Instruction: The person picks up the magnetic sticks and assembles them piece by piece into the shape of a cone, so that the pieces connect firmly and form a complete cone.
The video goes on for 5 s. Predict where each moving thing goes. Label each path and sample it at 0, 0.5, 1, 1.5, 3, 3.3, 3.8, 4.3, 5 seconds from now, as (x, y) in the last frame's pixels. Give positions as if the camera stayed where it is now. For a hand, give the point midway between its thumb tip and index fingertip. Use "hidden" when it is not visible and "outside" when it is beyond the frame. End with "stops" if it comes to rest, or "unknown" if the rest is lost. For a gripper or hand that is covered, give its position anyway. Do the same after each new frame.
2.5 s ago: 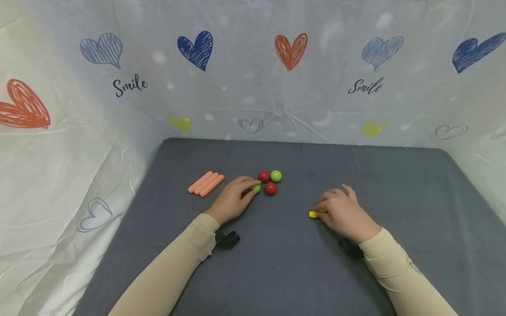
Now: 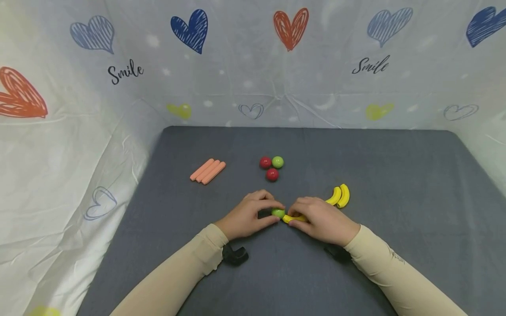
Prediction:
curved yellow magnetic stick: (335, 197) (335, 197) (334, 199) (333, 200) (296, 189) (298, 191) (296, 193) (293, 196) (291, 198)
right hand: (286, 223) (286, 223) (315, 200) (326, 203) (287, 190) (291, 191) (290, 195) (286, 199) (285, 202)

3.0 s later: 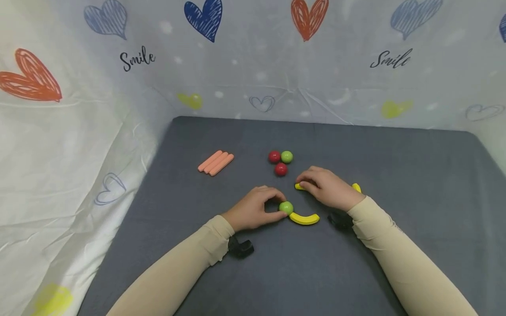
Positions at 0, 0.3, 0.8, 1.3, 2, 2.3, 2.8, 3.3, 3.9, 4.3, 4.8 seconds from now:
curved yellow magnetic stick: (305, 186) (308, 187) (305, 189) (302, 192) (301, 195) (301, 195) (301, 196) (301, 197) (299, 196) (293, 196) (293, 196)
right hand: (296, 186) (299, 187) (298, 192) (294, 195) (293, 198) (292, 199) (290, 199) (290, 202) (290, 198) (285, 175) (279, 172)

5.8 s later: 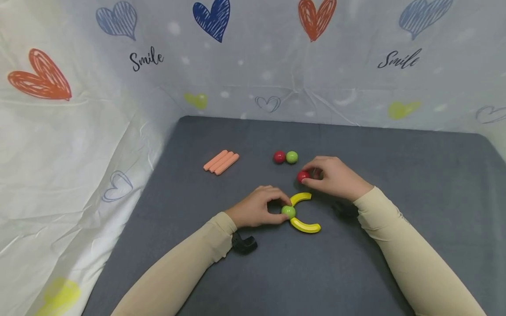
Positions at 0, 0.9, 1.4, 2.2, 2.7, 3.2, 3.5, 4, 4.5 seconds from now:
curved yellow magnetic stick: hidden hidden hidden (362, 199) (356, 202) (342, 208) (336, 208) (334, 206) (333, 204)
red magnetic ball: (303, 177) (317, 196) stops
right hand: (301, 179) (314, 197) (317, 195) (357, 188) (347, 197) (332, 203) (327, 204) (324, 201) (322, 198)

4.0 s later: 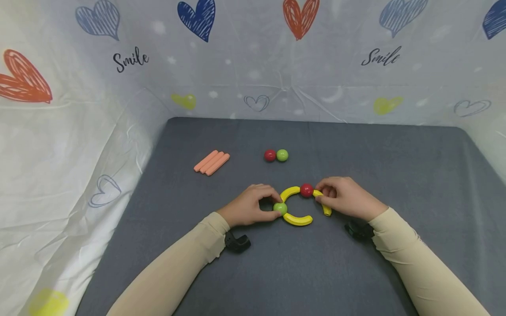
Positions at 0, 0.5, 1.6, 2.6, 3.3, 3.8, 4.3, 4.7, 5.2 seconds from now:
green magnetic ball: (282, 155) (282, 155) (282, 155) (282, 156) (305, 158) (315, 189) (319, 213) stops
right hand: (314, 198) (312, 195) (314, 175) (280, 155) (303, 158) (312, 192) (317, 215) (313, 218) (313, 218)

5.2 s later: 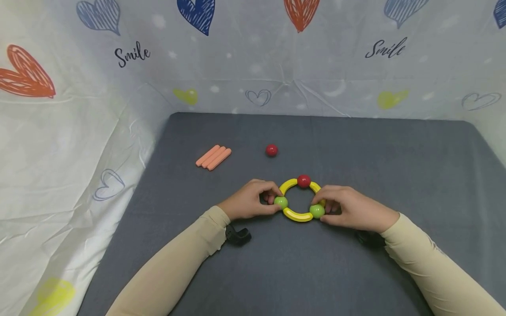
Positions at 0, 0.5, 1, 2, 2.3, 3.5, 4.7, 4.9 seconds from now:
green magnetic ball: (281, 203) (281, 203) (281, 202) (274, 210) (272, 209) (280, 240) stops
curved yellow magnetic stick: (297, 217) (297, 216) (297, 217) (292, 223) (290, 223) (302, 236) stops
curved yellow magnetic stick: (288, 183) (288, 183) (287, 183) (280, 187) (276, 190) (266, 223) stops
curved yellow magnetic stick: (318, 190) (318, 189) (317, 189) (308, 192) (308, 193) (294, 199) stops
red magnetic ball: (304, 181) (303, 180) (303, 180) (293, 184) (293, 184) (273, 202) stops
green magnetic ball: (317, 211) (317, 210) (317, 210) (310, 214) stops
straight pink magnetic stick: (220, 159) (220, 159) (220, 159) (220, 159) (220, 159) (225, 159) (268, 185) (273, 190)
left hand: (280, 204) (280, 204) (280, 204) (276, 205) (260, 177) (222, 165) (267, 191) (271, 195)
right hand: (314, 214) (314, 212) (311, 214) (303, 218) (302, 220) (304, 223) (304, 216) (304, 216)

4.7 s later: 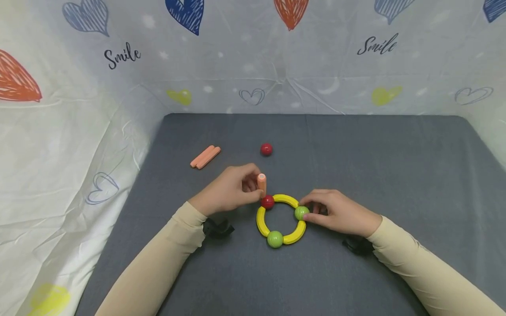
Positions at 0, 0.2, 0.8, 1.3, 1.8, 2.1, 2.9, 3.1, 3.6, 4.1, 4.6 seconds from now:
green magnetic ball: (275, 240) (275, 239) (274, 239) (274, 239) (272, 235) (268, 228) (263, 223) (264, 223) (262, 211) (265, 199) (267, 196)
curved yellow magnetic stick: (296, 234) (296, 235) (296, 235) (295, 235) (294, 235) (289, 232) (284, 232) (284, 232) (277, 227) (273, 218) (270, 217)
curved yellow magnetic stick: (261, 222) (260, 222) (261, 222) (260, 222) (260, 217) (262, 207) (261, 202) (262, 202) (268, 192) (278, 185) (283, 186)
curved yellow magnetic stick: (287, 199) (287, 199) (287, 200) (286, 199) (288, 198) (293, 196) (295, 199) (296, 199) (301, 201) (304, 204) (304, 212)
red magnetic ball: (267, 202) (268, 202) (268, 203) (266, 202) (269, 199) (274, 193) (278, 191) (279, 192) (286, 189) (295, 187) (300, 192)
green magnetic ball: (302, 213) (302, 213) (301, 214) (301, 214) (302, 215) (303, 215) (301, 219) (301, 219) (299, 222) (295, 221) (290, 225)
straight pink magnetic stick: (262, 185) (267, 189) (268, 192) (268, 192) (271, 188) (277, 182) (281, 181) (283, 182) (291, 179) (299, 178) (303, 184)
straight pink magnetic stick: (209, 158) (209, 158) (209, 158) (209, 158) (213, 154) (212, 155) (230, 167) (236, 171) (253, 177) (264, 183) (266, 184)
left hand: (261, 191) (265, 195) (265, 200) (237, 171) (214, 160) (208, 161) (224, 177) (231, 181) (251, 185) (264, 192) (265, 193)

